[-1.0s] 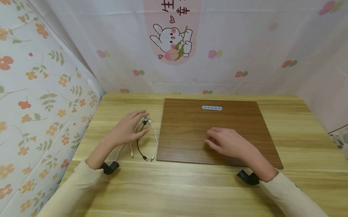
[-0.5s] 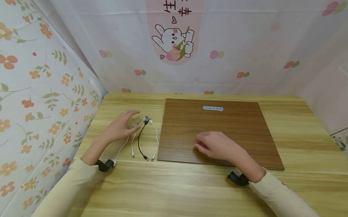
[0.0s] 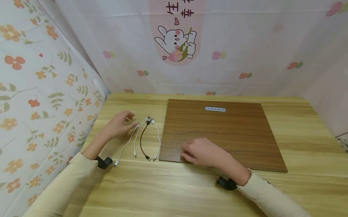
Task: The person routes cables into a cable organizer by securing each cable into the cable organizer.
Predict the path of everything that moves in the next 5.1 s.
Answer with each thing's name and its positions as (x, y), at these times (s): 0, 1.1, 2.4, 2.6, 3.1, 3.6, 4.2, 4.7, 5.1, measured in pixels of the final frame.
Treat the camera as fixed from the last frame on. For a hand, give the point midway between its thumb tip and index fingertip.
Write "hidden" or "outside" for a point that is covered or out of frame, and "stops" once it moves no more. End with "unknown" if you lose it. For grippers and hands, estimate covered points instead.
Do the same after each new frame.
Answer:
left hand: (137, 120) (138, 126) (137, 128) (138, 127) (137, 127) (137, 126) stops
right hand: (186, 157) (178, 162) (165, 168) (163, 168) (158, 169) (150, 169) (138, 169) (128, 168) (123, 168)

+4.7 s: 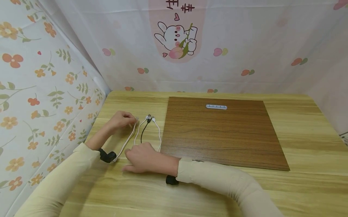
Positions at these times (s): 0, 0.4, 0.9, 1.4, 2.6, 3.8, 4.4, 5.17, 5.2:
white USB cable: (128, 140) (128, 140) (128, 139) (128, 139) (126, 133) (128, 130) (140, 126) (157, 123) (158, 123)
left hand: (137, 122) (136, 122) (136, 120) (136, 120) (134, 118) (135, 113) (137, 109) (153, 106) (154, 106)
right hand: (129, 166) (124, 166) (118, 164) (118, 164) (123, 162) (144, 148) (158, 143) (171, 141) (172, 141)

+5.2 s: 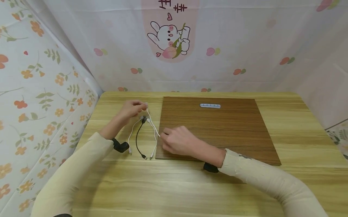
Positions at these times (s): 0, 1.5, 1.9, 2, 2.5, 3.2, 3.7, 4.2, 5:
white USB cable: (152, 123) (179, 116) (185, 115) (187, 115) (194, 115) (200, 113) (202, 114) stops
left hand: (148, 107) (180, 99) (186, 99) (189, 98) (196, 97) (201, 97) (204, 99) stops
right hand: (167, 141) (187, 138) (194, 138) (195, 138) (201, 137) (207, 135) (209, 136) (211, 135) (211, 133)

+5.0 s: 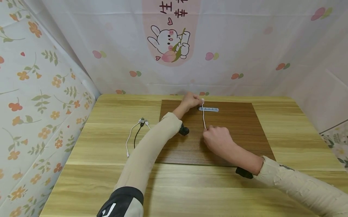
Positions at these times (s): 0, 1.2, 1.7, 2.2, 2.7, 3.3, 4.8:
left hand: (203, 104) (204, 104) (204, 105) (202, 105) (197, 103) (190, 104) (155, 113)
right hand: (210, 136) (209, 140) (208, 140) (207, 140) (208, 138) (200, 135) (173, 144)

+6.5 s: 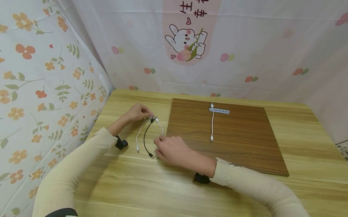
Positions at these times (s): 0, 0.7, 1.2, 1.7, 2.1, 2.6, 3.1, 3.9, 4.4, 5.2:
white USB cable: (139, 132) (140, 131) (137, 130) (140, 127) (143, 126) (149, 124) (161, 124) (177, 119) (184, 120) (199, 117)
left hand: (153, 116) (152, 115) (152, 114) (150, 112) (151, 112) (153, 110) (156, 108) (169, 105) (178, 104) (186, 100)
right hand: (160, 150) (140, 151) (140, 149) (141, 149) (148, 148) (155, 143) (167, 140) (178, 139) (185, 139) (198, 138)

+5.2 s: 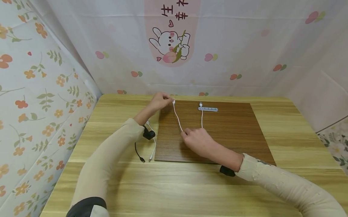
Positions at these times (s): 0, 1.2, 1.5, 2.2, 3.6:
white USB cable: (178, 118) (188, 116) (191, 115) (198, 115) (206, 118)
left hand: (175, 101) (188, 98) (191, 99) (196, 99) (205, 101)
right hand: (188, 137) (194, 138) (195, 138) (203, 137) (209, 138)

